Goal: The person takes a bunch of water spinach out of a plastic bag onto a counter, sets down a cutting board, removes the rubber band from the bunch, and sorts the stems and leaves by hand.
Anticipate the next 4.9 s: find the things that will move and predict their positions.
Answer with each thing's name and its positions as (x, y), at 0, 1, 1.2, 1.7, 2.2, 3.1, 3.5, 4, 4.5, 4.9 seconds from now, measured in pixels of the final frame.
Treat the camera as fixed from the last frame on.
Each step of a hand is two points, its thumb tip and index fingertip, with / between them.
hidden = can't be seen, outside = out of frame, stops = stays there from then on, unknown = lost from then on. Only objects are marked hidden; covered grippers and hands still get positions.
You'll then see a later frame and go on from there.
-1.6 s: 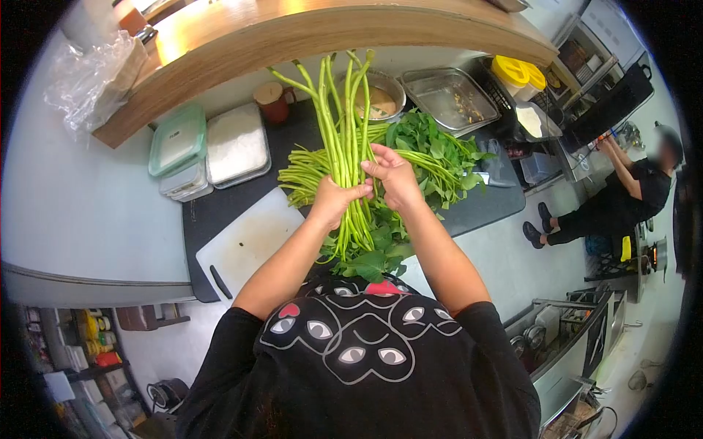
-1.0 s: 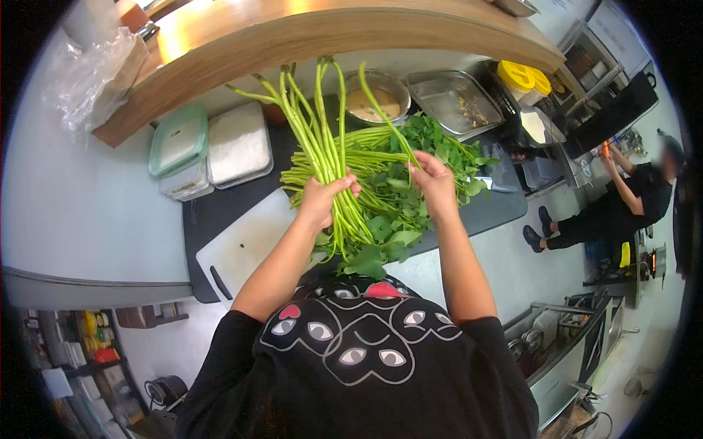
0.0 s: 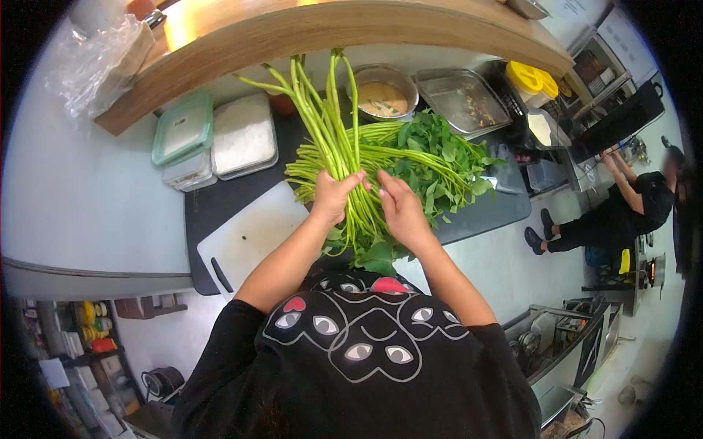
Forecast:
bunch of water spinach: (344, 170) (342, 168) (331, 171) (269, 204) (254, 200) (318, 179) (260, 195) (264, 190) (256, 211) (211, 236)
water spinach stalk: hidden hidden hidden hidden (367, 159) (323, 169) hidden hidden hidden hidden
left hand: (361, 175)/(361, 169) (354, 200)/(354, 178) (352, 197)/(345, 176) (294, 211)/(288, 209) (278, 199)/(270, 200) (336, 172)/(336, 169) (260, 180)/(263, 185) (270, 180)/(268, 178) (266, 204)/(262, 204) (224, 225)/(218, 223)
right hand: (379, 196)/(381, 172) (327, 151)/(333, 140) (318, 155)/(326, 143) (346, 174)/(343, 168) (378, 173)/(376, 174) (344, 186)/(337, 173) (383, 208)/(380, 192) (343, 201)/(330, 188) (319, 199)/(314, 196) (366, 182)/(364, 173)

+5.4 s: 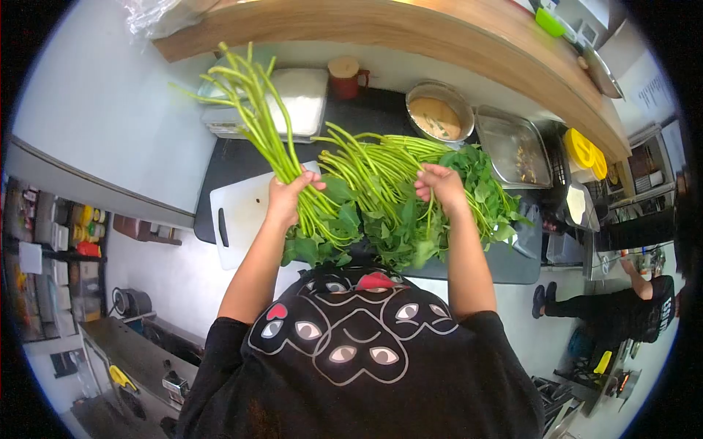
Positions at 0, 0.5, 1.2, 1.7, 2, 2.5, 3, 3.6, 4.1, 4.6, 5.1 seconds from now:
bunch of water spinach: (289, 176) (330, 169) (333, 176) (276, 191) (222, 191) (246, 182) (324, 172) (291, 169) (294, 175) (242, 173) (245, 179)
water spinach stalk: (423, 170) (416, 162) (341, 167) hidden hidden hidden hidden hidden hidden hidden hidden
water spinach stalk: hidden hidden hidden hidden hidden (407, 162) (338, 172) hidden hidden hidden hidden
left hand: (311, 173)/(307, 169) (353, 175)/(347, 170) (349, 181)/(347, 172) (292, 194)/(291, 182) (241, 189)/(237, 180) (268, 183)/(263, 175) (348, 182)/(342, 171) (318, 165)/(306, 162) (318, 173)/(306, 166) (258, 168)/(252, 159) (261, 179)/(254, 169)
right hand: (419, 174)/(419, 169) (412, 170)/(406, 150) (356, 197)/(347, 172) (387, 209)/(391, 196) (390, 209)/(396, 203) (405, 180)/(404, 175) (350, 198)/(348, 185) (383, 221)/(373, 219) (351, 218)/(356, 205) (387, 226)/(379, 209) (397, 196)/(397, 189)

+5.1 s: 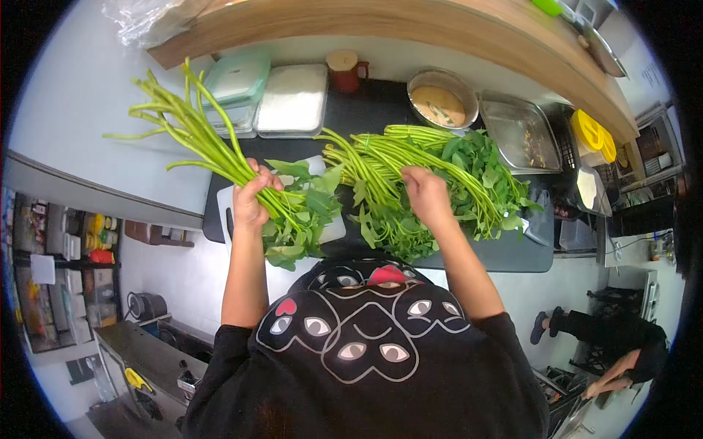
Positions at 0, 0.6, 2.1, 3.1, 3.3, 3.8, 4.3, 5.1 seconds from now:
bunch of water spinach: (248, 178) (270, 172) (233, 189) (328, 156) (324, 156) (292, 165) (316, 168) (299, 184)
water spinach stalk: (395, 171) (408, 148) hidden hidden hidden hidden hidden hidden
small leafy water spinach sprig: hidden hidden hidden (373, 163) (368, 168) (319, 166) (323, 165) (331, 162)
left hand: (265, 177)/(257, 167) (294, 177)/(289, 167) (258, 191)/(249, 184) (352, 164)/(346, 151) (346, 166)/(341, 152) (307, 167)/(310, 159) (333, 178)/(329, 159) (314, 199)/(313, 185)
right hand: (403, 186)/(403, 179) (415, 173)/(417, 166) (380, 209)/(385, 206) (367, 193)/(363, 180) (366, 193)/(361, 179) (416, 164)/(412, 158) (335, 187)/(362, 125) (334, 163)/(336, 161)

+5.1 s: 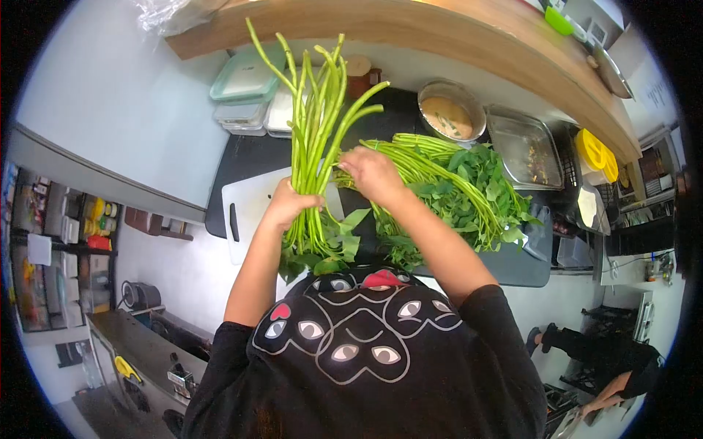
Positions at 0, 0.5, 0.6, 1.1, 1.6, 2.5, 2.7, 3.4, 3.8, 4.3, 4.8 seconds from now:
bunch of water spinach: (306, 184) (262, 200) (251, 203) (229, 208) (245, 192) (284, 175) (289, 171) (353, 162) (346, 159) (340, 169) (301, 173)
small leafy water spinach sprig: (343, 165) (389, 132) (376, 133) (311, 146) stops
few water spinach stalks: hidden hidden hidden hidden (387, 210) (453, 178) (431, 186) (369, 163) hidden hidden hidden
left hand: (320, 200)/(320, 186) (273, 220)/(274, 210) (265, 220)/(265, 210) (244, 216)/(243, 204) (259, 198)/(256, 186) (302, 184)/(298, 167) (311, 183)/(310, 169) (370, 175)/(365, 159) (364, 165)/(364, 157) (354, 168)/(359, 166) (322, 177)/(316, 164)
right hand: (343, 166)/(345, 164) (394, 138)/(394, 137) (386, 151)/(386, 151) (351, 133)/(350, 122) (384, 217)/(390, 209) (449, 176)/(450, 170) (438, 174)/(434, 172) (376, 184)/(378, 157) (362, 197)/(372, 163) (357, 206)/(364, 178) (377, 188)/(381, 162)

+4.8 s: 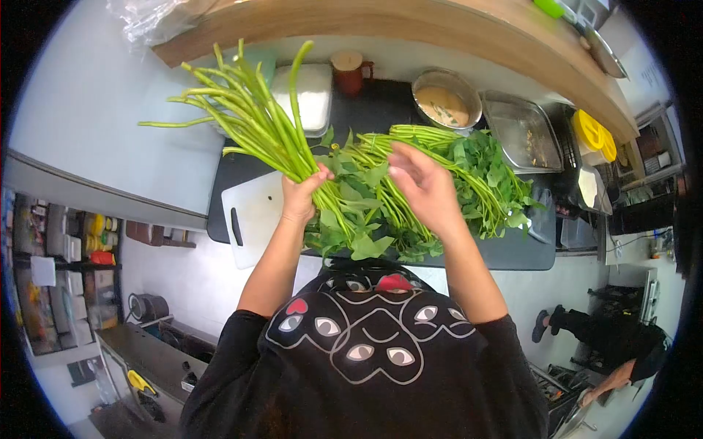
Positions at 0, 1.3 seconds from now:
bunch of water spinach: (304, 171) (234, 183)
left hand: (325, 174)/(318, 162) (244, 169)/(238, 168)
right hand: (383, 181)/(385, 155) (444, 146)/(438, 139)

